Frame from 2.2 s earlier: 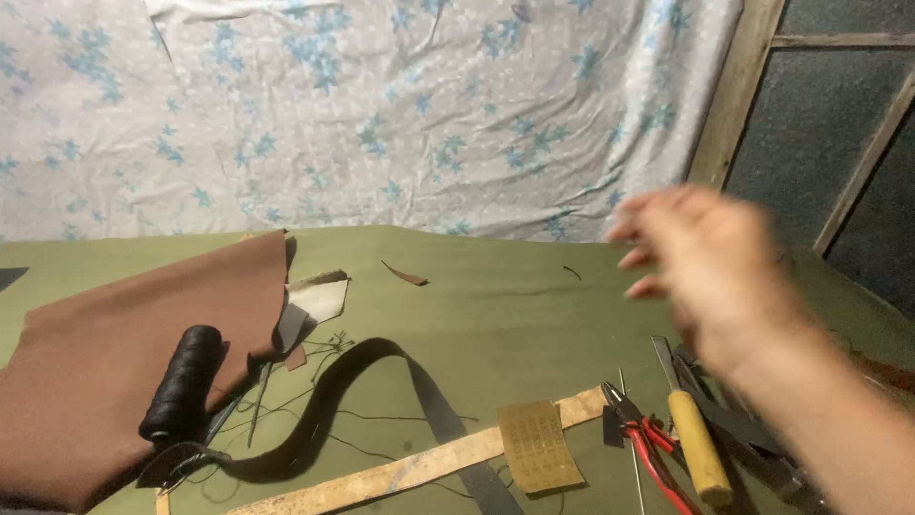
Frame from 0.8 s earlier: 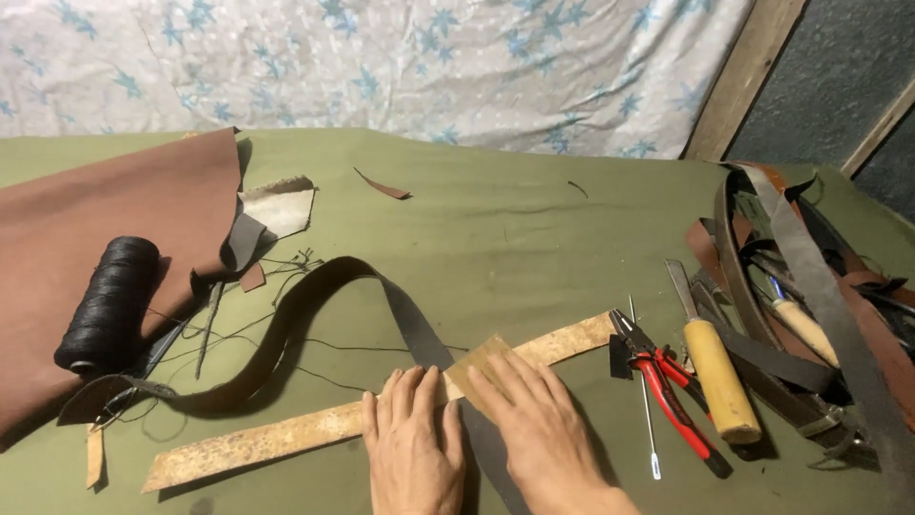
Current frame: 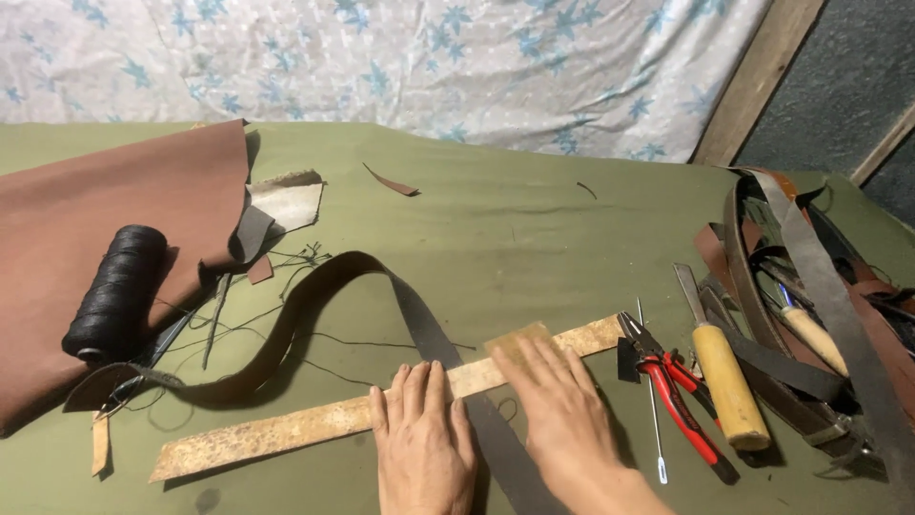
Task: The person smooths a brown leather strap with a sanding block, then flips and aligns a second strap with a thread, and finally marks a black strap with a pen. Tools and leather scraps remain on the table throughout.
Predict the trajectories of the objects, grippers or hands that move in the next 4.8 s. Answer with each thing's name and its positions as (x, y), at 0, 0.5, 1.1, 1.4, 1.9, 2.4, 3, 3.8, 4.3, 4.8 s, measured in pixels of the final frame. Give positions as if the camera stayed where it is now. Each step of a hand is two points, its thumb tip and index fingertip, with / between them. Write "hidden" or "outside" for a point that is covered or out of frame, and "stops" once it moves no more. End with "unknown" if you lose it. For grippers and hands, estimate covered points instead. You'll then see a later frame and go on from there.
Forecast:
tan sandpaper piece: (520, 348) (486, 363) (512, 347) (514, 346) (489, 361) (487, 370) (485, 362) (539, 353) (533, 348) (529, 364)
left hand: (457, 405)/(436, 365) (455, 405)/(437, 366) (455, 405)/(438, 365) (455, 404)/(438, 364) (455, 403)/(437, 364) (456, 405)/(439, 365) (454, 408)/(438, 366) (456, 407)/(441, 368) (448, 404)/(458, 357) (474, 406)/(474, 360)
right hand: (563, 427)/(486, 353) (551, 428)/(474, 368) (555, 434)/(485, 356) (568, 422)/(484, 357) (545, 428)/(478, 364) (533, 453)/(465, 374) (539, 431)/(470, 368) (576, 432)/(513, 349) (559, 448)/(510, 355) (564, 441)/(511, 368)

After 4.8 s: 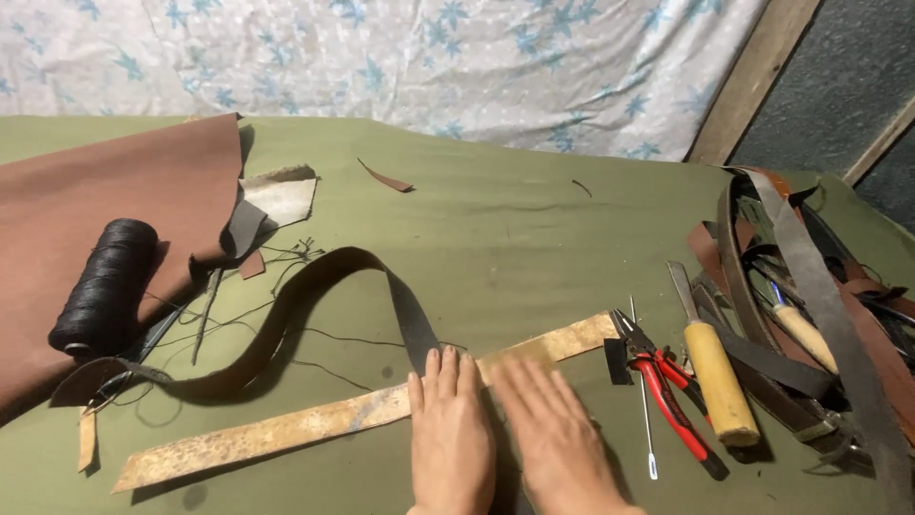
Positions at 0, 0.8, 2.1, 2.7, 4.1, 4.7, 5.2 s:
tan sandpaper piece: (518, 360) (546, 341) (532, 347) (538, 342) (551, 339) (533, 344) (515, 350)
right hand: (552, 438)/(500, 365) (568, 433)/(514, 350) (571, 437)/(506, 354) (573, 408)/(509, 343) (586, 426)/(517, 352) (572, 435)/(506, 354) (540, 440)/(496, 368)

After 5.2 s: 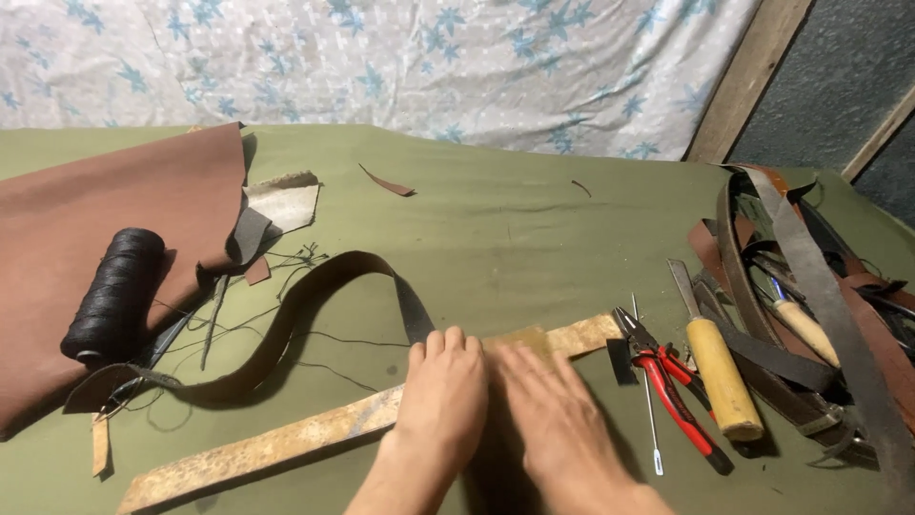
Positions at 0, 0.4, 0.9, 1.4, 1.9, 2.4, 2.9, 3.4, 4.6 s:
tan sandpaper piece: (518, 348) (512, 363) (529, 376) (553, 352) (565, 337) (577, 303) (622, 350) (628, 347) (615, 354)
mottled light tan strip: (382, 409) (352, 427) (353, 429) (350, 432) (354, 432) (350, 429) (364, 229) (428, 271) (374, 416)
left hand: (456, 392)/(467, 369) (460, 403)/(478, 381) (465, 396)/(474, 405) (472, 397)/(476, 406) (478, 392)/(467, 394) (450, 402)/(474, 388) (419, 200)/(422, 202) (478, 257)/(498, 224) (412, 390)/(418, 397)
right hand: (544, 436)/(499, 366) (518, 419)/(484, 369) (552, 448)/(509, 391) (570, 439)/(520, 372) (597, 435)/(535, 353) (597, 373)/(553, 308) (542, 431)/(557, 366) stops

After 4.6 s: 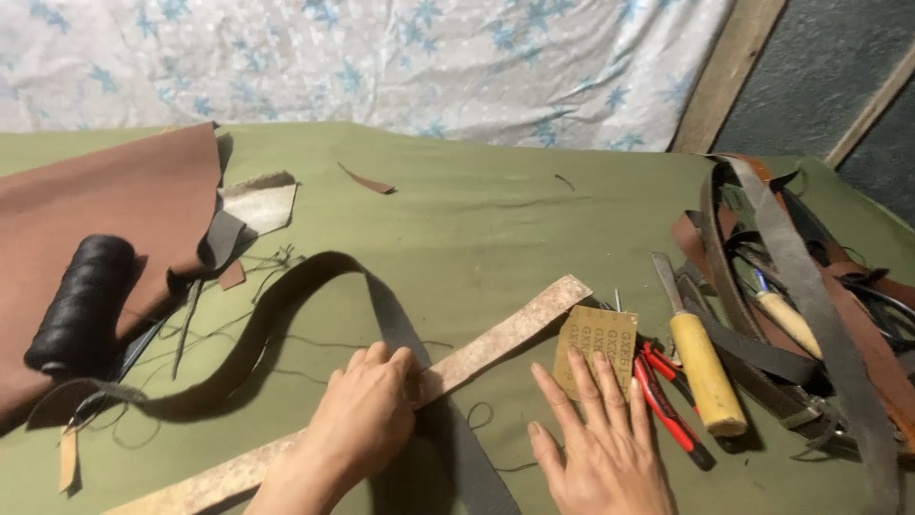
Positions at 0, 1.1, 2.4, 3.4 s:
mottled light tan strip: (357, 418) (277, 114) (323, 271) (323, 271)
brown leather strap with dark underside: (336, 263) (336, 263) (305, 187) (519, 141)
left hand: (396, 390)/(402, 397) (258, 105)/(283, 114) (242, 220)/(266, 217) (355, 410)/(368, 408)
right hand: (533, 431)/(538, 363) (535, 433)/(538, 365) (519, 405)/(532, 334) (499, 125)/(508, 149)

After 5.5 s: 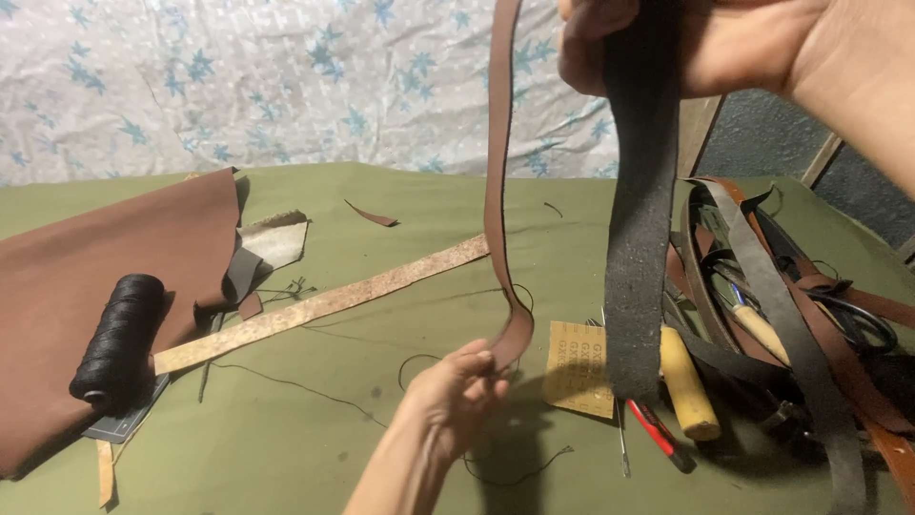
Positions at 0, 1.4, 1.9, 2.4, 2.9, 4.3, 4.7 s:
brown leather strap with dark underside: (503, 29) (530, 347) (559, 315) (538, 339) (556, 325) (556, 220) (546, 156)
black stitching thread: (415, 358) (415, 358) (443, 408) (508, 352) (431, 371) (545, 261) (536, 298)
left hand: (487, 359)/(485, 345) (347, 489)/(342, 484) (336, 494)/(345, 490) (343, 408)/(349, 420) (329, 386)/(346, 377) (411, 59)/(430, 51) (314, 2)/outside
right hand: outside (485, 440)/(381, 412) (495, 388)/(497, 370) (671, 264)/(675, 265) (500, 386)/(485, 359) (662, 153)/(634, 134) (560, 156)/(525, 174)

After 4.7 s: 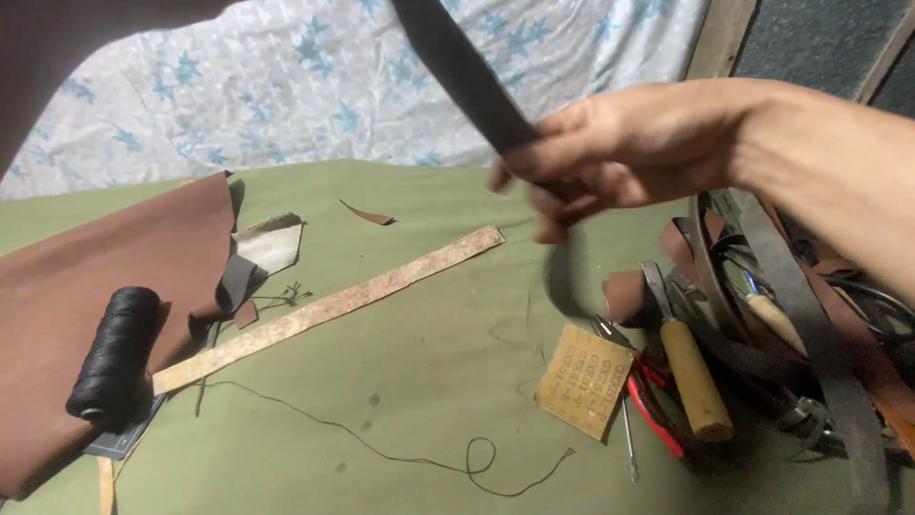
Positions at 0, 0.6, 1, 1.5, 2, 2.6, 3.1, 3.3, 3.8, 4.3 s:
brown leather strap with dark underside: (522, 150) (607, 258) (566, 325) (557, 331) (558, 328) (557, 328) (551, 333) (551, 333) (550, 334) (525, 352)
black stitching thread: (508, 307) (501, 355) (430, 380) (430, 380) (433, 381) (427, 385) (415, 383) (419, 379) (424, 356) (466, 318)
left hand: outside (343, 342)/(350, 333) (312, 411)/(328, 400) (421, 400)/(417, 377) (395, 414)/(398, 383) (366, 408)/(372, 405) (389, 403)/(381, 416) stops
right hand: (526, 154)/(495, 173) (701, 169)/(712, 184) (468, 383)/(469, 362) (454, 412)/(462, 373) (484, 391)/(477, 383) (472, 412)/(471, 387) (438, 406)/(444, 394) (444, 401)/(448, 385) (451, 365)/(442, 380) (488, 291)/(484, 292)

